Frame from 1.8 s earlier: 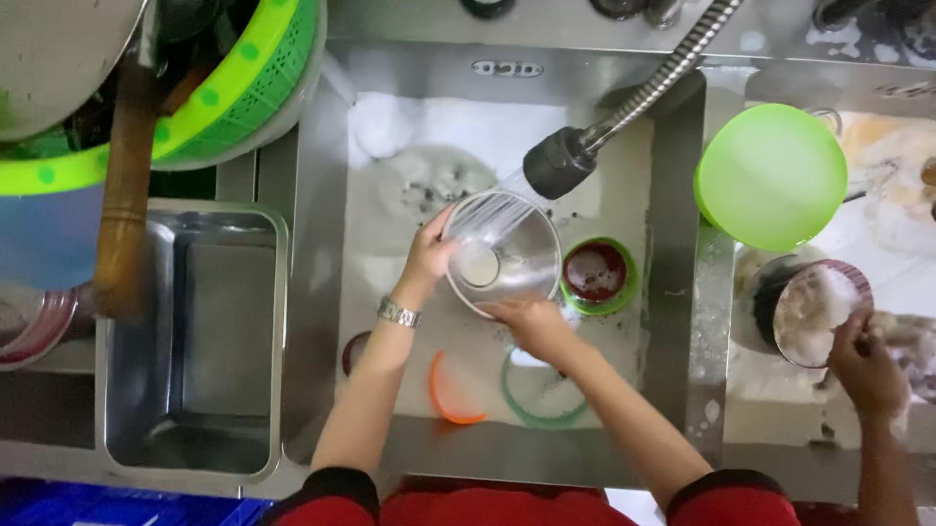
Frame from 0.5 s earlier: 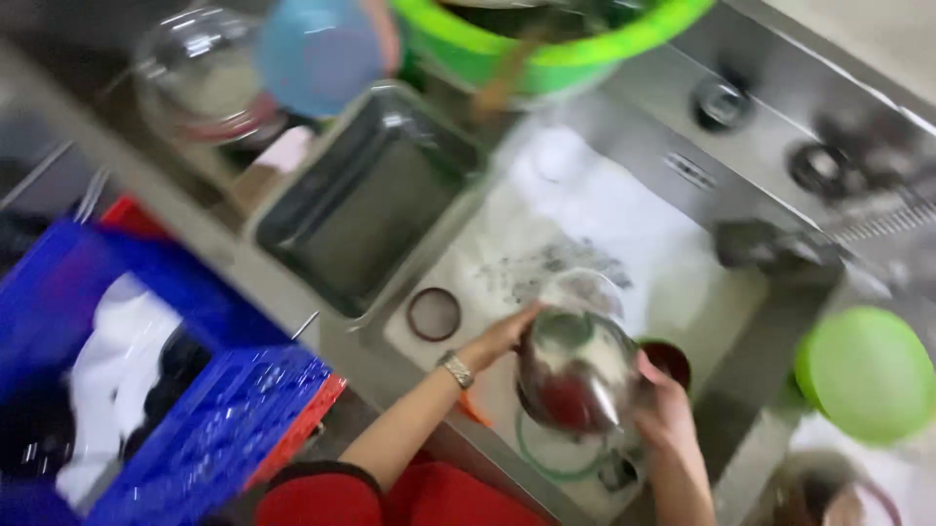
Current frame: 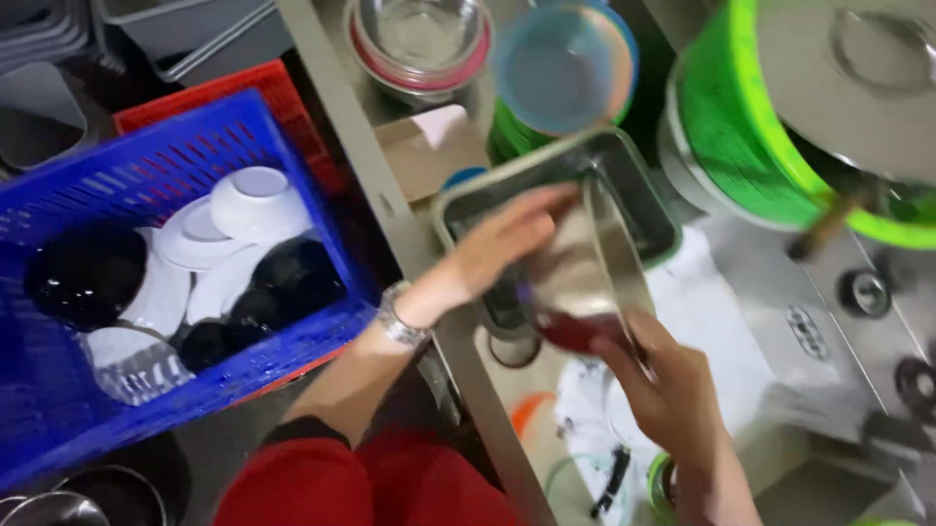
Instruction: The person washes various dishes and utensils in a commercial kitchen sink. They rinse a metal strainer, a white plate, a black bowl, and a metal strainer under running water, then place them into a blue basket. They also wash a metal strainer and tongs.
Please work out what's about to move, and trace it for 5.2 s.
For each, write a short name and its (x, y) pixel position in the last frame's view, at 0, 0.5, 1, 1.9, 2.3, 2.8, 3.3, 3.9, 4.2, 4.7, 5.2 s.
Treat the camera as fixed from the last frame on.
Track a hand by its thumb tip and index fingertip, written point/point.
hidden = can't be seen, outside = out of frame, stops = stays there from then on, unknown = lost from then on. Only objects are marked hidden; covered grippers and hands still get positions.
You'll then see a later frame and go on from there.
stainless steel mixing bowl: (588, 270) (416, 83) (388, 26) (427, 93) (427, 116) (440, 222) hidden hidden hidden hidden hidden
stack of small plastic bowls with blue top bowl: (465, 181) (465, 181) (465, 181) (475, 230) (461, 214) (477, 180) (473, 225) (450, 171) (436, 159) (446, 138) (446, 138)
beige square dish: (430, 150) (430, 150) (430, 150) (430, 150) (430, 150) (430, 150) (430, 150) (421, 96) (414, 79) (420, 96) (420, 96)
left hand: (547, 225)/(570, 190) (377, 57)/(377, 45) (344, 12)/outside (411, 65)/(408, 72) (414, 87)/(415, 63) (463, 181)/(466, 181) (463, 168)/(468, 166) (413, 93)/(409, 94) (436, 115)/(429, 130) (466, 96)/(451, 103) (722, 345)/(702, 327)
right hand: (602, 347)/(598, 322) (425, 165)/(422, 138) (430, 76)/(449, 113) (466, 206)/(451, 208) (466, 191)/(438, 187) (482, 156)/(459, 148) (480, 193)/(465, 190) (453, 142)/(457, 147) (452, 120)/(455, 131) (510, 103)/(512, 88) (704, 377)/(708, 375)

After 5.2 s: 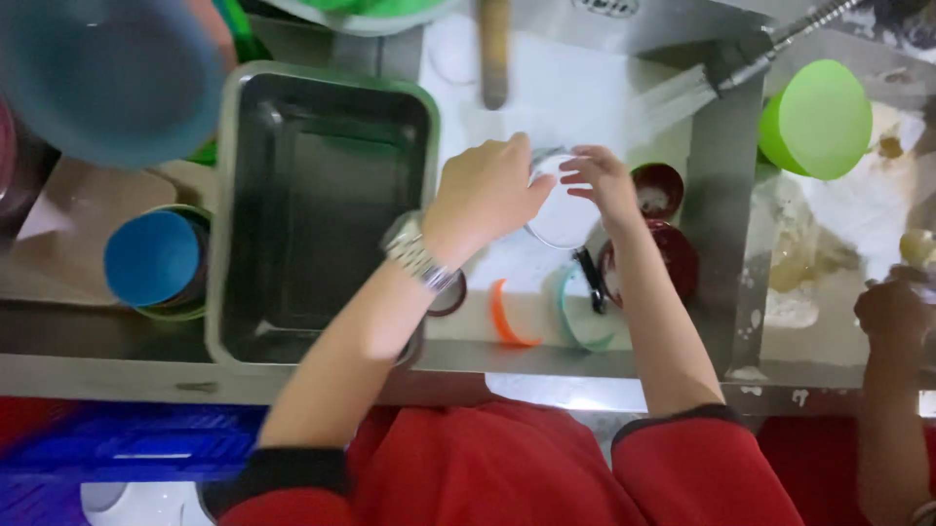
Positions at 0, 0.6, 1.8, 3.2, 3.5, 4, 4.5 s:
metal saucepan with black handle: (563, 202) (568, 176) (594, 192) (606, 26) (625, 78) (606, 103) (595, 93)
black spray faucet head on flexible hose: (736, 61) (736, 61) (736, 61) (736, 61) (731, 49) (679, 28) (726, 45)
left hand: (548, 180)/(520, 178) (520, 155)/(500, 150) (522, 188)/(532, 200) (547, 107)/(569, 129) (560, 151)/(581, 177) (556, 175)/(564, 193) (555, 172)/(545, 188)
right hand: (573, 159)/(575, 149) (524, 220)/(526, 222) (623, 183)/(604, 176) (577, 187)/(592, 143) (694, 77)/(736, 18) (636, 47)/(672, 24) (673, 77)/(696, 59)

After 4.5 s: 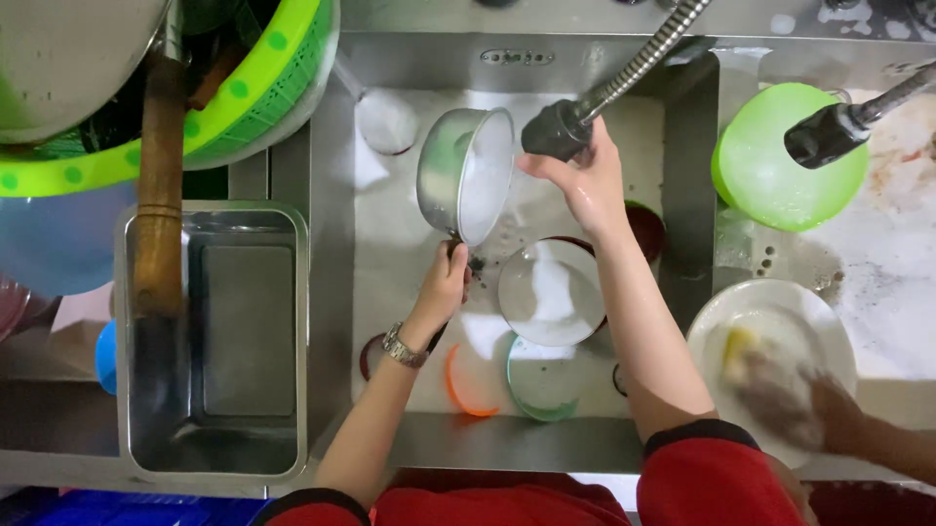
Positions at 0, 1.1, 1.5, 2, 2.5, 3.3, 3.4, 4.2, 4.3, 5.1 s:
metal saucepan with black handle: (467, 175) (448, 167) (454, 109) (451, 175) (304, 475) outside outside outside outside outside
black spray faucet head on flexible hose: (556, 131) (539, 104) (597, 152) stops
left hand: (463, 247)/(463, 260) (446, 244)/(457, 234) (494, 195)/(474, 184) (521, 263)/(485, 227) (455, 407)/(463, 371) outside outside outside outside outside
right hand: (521, 163)/(549, 137) (500, 123)/(539, 82) (514, 227)/(520, 222) (485, 305)/(501, 321) (451, 457)/(465, 484) outside outside outside outside outside

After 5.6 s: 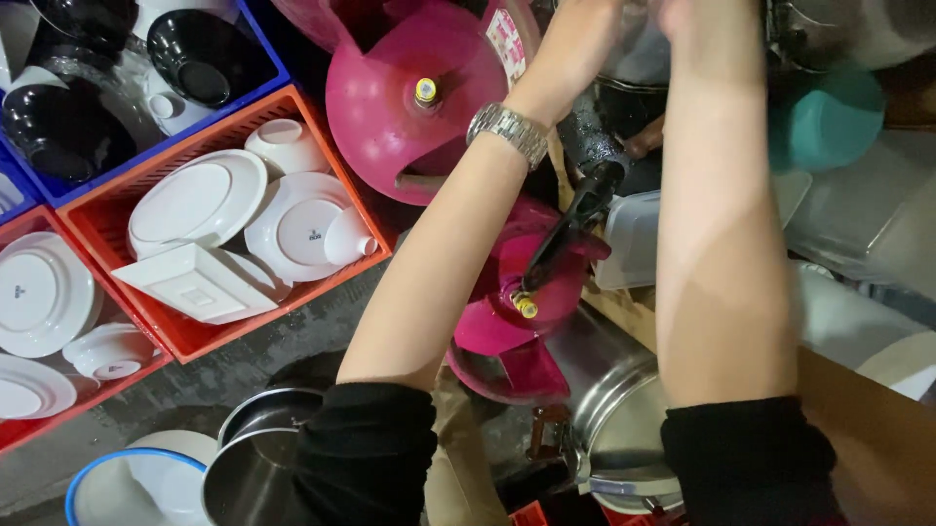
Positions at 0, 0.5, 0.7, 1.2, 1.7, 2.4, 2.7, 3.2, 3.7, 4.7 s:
metal saucepan with black handle: (643, 41) (737, 147) (804, 223) (804, 223) hidden hidden hidden hidden hidden hidden
left hand: outside/(617, 10) (550, 68)/(563, 65) (486, 252)/(503, 229) outside outside outside outside outside outside outside

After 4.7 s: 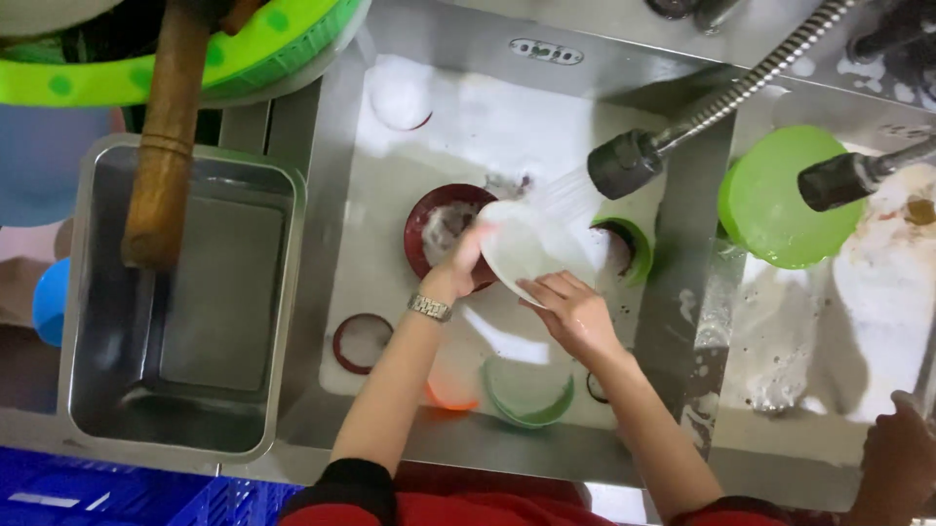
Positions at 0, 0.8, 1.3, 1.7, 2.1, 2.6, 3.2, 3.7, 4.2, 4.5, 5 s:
round white plate with red logo: (535, 254) (520, 232) (440, 351) outside (87, 500) outside stops
black bowl with red interior: (450, 234) (450, 234) (450, 234) (450, 234) (450, 234) (450, 234) (423, 251) (492, 275) (499, 215) (491, 269) (498, 245)
left hand: (498, 220)/(508, 216) (478, 284)/(495, 214) (340, 396)/(341, 350) outside outside outside (359, 358)/(358, 337) (425, 230)/(417, 216) (488, 225)/(496, 195) (462, 206)/(472, 203) (474, 249)/(467, 214)
right hand: (523, 300)/(517, 283) (551, 232)/(550, 228) (499, 337)/(488, 297) outside/(42, 503) (87, 477)/(105, 434) outside (460, 285)/(450, 276) (499, 252)/(494, 263) (528, 210)/(514, 218) (532, 245)/(519, 247) (549, 232)/(532, 232)

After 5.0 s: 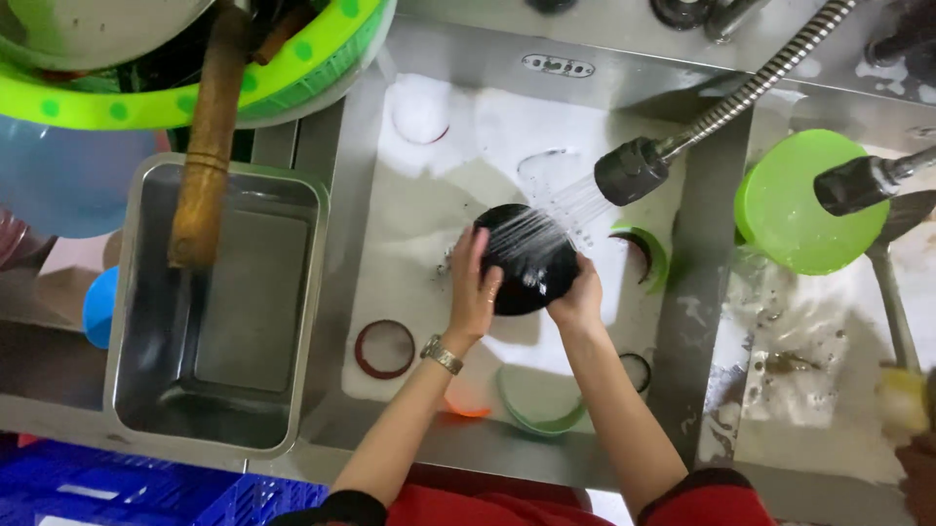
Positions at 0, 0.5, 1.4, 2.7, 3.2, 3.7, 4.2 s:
black bowl with red interior: (522, 259) (555, 275) (532, 267) outside outside outside outside
left hand: (499, 263)/(491, 229) (533, 237)/(525, 233) (509, 310)/(527, 251) outside outside outside (420, 373)/(421, 350)
right hand: (574, 246)/(556, 245) (516, 323)/(520, 301) (614, 198)/(638, 174) (109, 520)/(83, 520) (88, 499)/(117, 475) outside (485, 311)/(510, 288)

